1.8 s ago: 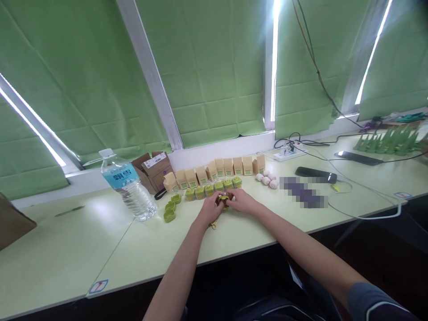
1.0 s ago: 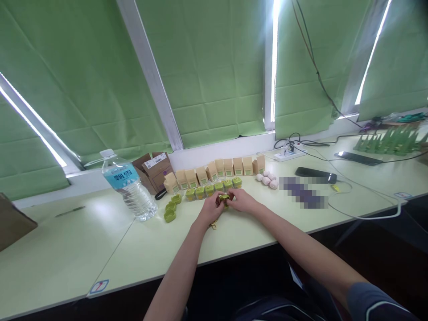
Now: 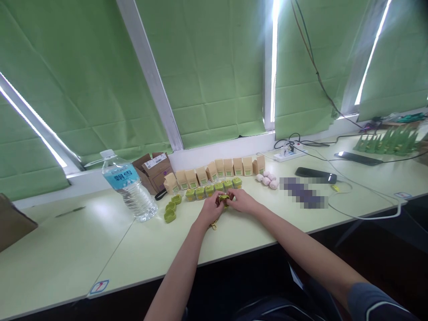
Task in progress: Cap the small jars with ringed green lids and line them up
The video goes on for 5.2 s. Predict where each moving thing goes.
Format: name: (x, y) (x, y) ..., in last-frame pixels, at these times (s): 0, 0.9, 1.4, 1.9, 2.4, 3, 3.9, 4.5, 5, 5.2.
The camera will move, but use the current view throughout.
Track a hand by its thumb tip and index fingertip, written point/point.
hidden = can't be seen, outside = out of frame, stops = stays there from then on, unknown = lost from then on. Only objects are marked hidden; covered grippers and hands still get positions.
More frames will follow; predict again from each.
green jar lid: (225, 200) (225, 196) (224, 195) (224, 194) (224, 195) (221, 193) stops
pale pink ball: (259, 177) (259, 177) (259, 177) hidden hidden (223, 187) (230, 190) (227, 200) (226, 189) (226, 189)
left hand: (224, 202)/(226, 197) (225, 202)/(226, 192) (224, 201)/(224, 193) (225, 201)/(223, 196) (226, 202)/(223, 197) (222, 199)/(219, 198) (222, 199)/(220, 188) stops
right hand: (227, 201)/(228, 202) (230, 197)/(226, 193) (230, 192)/(227, 192) (250, 177)/(249, 172) (258, 179)/(255, 177) (223, 186)/(222, 182) (232, 189)/(228, 188) (227, 199)/(224, 199) (225, 192)/(224, 187) (225, 192)/(226, 187)

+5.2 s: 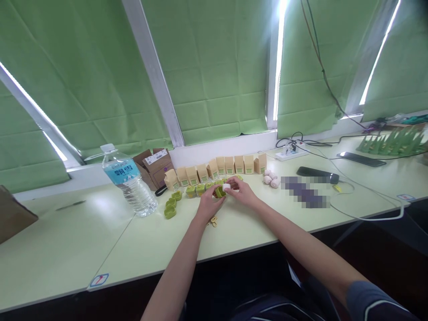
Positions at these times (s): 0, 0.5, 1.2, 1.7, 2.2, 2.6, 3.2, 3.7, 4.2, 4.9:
pale pink ball: (227, 186) (225, 190) (224, 193) (225, 190) (224, 192) (223, 194) (224, 193) (224, 194) (223, 192) (225, 195)
left hand: (224, 197)/(222, 186) (224, 198)/(222, 187) (223, 200)/(222, 188) (224, 195)/(223, 187) (219, 191)/(223, 188) (219, 192)/(223, 190) (221, 191)/(223, 188) (220, 192)/(225, 189) (218, 191)/(221, 188) (222, 193)/(222, 192)
right hand: (225, 190)/(227, 184) (226, 190)/(225, 187) (226, 194)/(224, 191) (226, 192)/(225, 187) (225, 196)/(224, 190) (224, 198)/(223, 192) (224, 197)/(223, 191) (223, 197)/(220, 191) (223, 197)/(218, 191) (224, 199)/(225, 195)

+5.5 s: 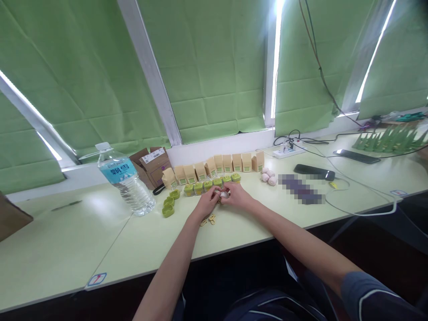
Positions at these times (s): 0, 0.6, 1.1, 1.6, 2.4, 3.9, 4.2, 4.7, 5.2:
green jar lid: (220, 198) (222, 197) (220, 196) (219, 192) (215, 189) (223, 194) (222, 189) (223, 182) (222, 187)
pale pink ball: (223, 194) (223, 194) (222, 193) (222, 189) (219, 187) (221, 192) (218, 190) (220, 185) hidden
small clear jar: hidden hidden hidden hidden hidden hidden (191, 169) (213, 191) (215, 195)
left hand: (220, 193)/(222, 192) (220, 192)/(221, 191) (218, 190)/(220, 190) (225, 197)/(222, 187) (219, 194)/(216, 183) (180, 185)/(180, 187) (194, 171)/(192, 171) (220, 195)/(214, 184) (222, 197)/(219, 185)
right hand: (223, 198)/(225, 195) (223, 197)/(221, 194) (222, 199)/(217, 190) (223, 191)/(221, 185) (225, 188)/(219, 188) (221, 201)/(219, 190) (221, 197)/(221, 186) (223, 189)/(225, 179) (221, 192)/(221, 184)

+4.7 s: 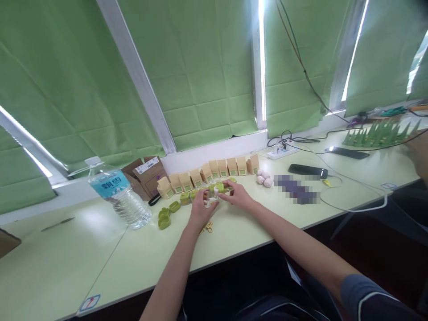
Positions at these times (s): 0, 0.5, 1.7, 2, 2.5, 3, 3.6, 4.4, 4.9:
green jar lid: (219, 188) (219, 193) (215, 194) (216, 196) (216, 201) (215, 200) (219, 199) (244, 179) (242, 180)
small clear jar: (210, 198) (212, 202) (214, 199) (215, 201) (217, 204) (216, 204) (219, 203) (244, 183) (242, 184)
left hand: (217, 202)/(210, 191) (219, 203)/(216, 191) (218, 200)/(213, 191) (221, 204)/(214, 193) (215, 199)/(214, 204) (222, 206)/(216, 197) (222, 208)/(218, 197) (217, 201)/(218, 199) (217, 202)/(218, 202)
right hand: (219, 195)/(221, 185) (217, 199)/(217, 190) (218, 204)/(216, 190) (219, 205)/(216, 191) (217, 206)/(218, 202) (218, 199)/(216, 197) (219, 204)/(217, 196) (248, 184)/(245, 174) (246, 185)/(241, 175)

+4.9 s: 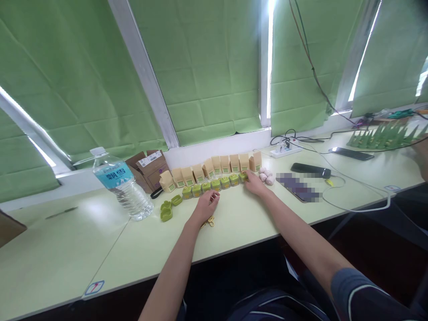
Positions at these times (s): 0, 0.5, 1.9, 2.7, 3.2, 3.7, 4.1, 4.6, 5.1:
green jar lid: (176, 200) (176, 200) (176, 200) (176, 200) (190, 194) (204, 189) (215, 185) (220, 190) (220, 189)
small yellow ring clasp: (211, 221) (211, 221) (216, 213) (226, 194) (225, 194) (229, 190) (226, 186) (224, 190) (224, 187)
small yellow ring clasp: hidden hidden (210, 216) (221, 201) (221, 201) (221, 201) (221, 201) (221, 201) hidden
left hand: (218, 197)/(220, 197) (218, 198)/(220, 198) (209, 219)/(211, 218) (214, 191)/(216, 193) (183, 200)/(182, 193) (179, 192)/(177, 184) (215, 191)/(218, 183) (222, 196)/(227, 189) (224, 196)/(222, 184)
right hand: (247, 182)/(242, 172) (248, 176)/(245, 166) (211, 223)/(217, 216) (225, 202)/(226, 196) (226, 198)/(225, 194) (225, 192)/(225, 190) (225, 187)/(224, 185) (225, 189)/(223, 190) (224, 188)/(222, 188)

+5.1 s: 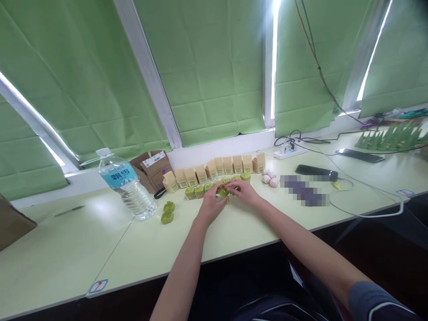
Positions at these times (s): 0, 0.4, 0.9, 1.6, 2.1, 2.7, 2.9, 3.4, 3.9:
right hand: (227, 189)/(224, 189) (227, 191)/(225, 188) (227, 192)/(225, 190) (227, 195)/(227, 198) (225, 194)/(224, 195) (226, 194)/(225, 196) (226, 197)/(225, 198) (226, 194)/(224, 195) (227, 193)/(227, 194)

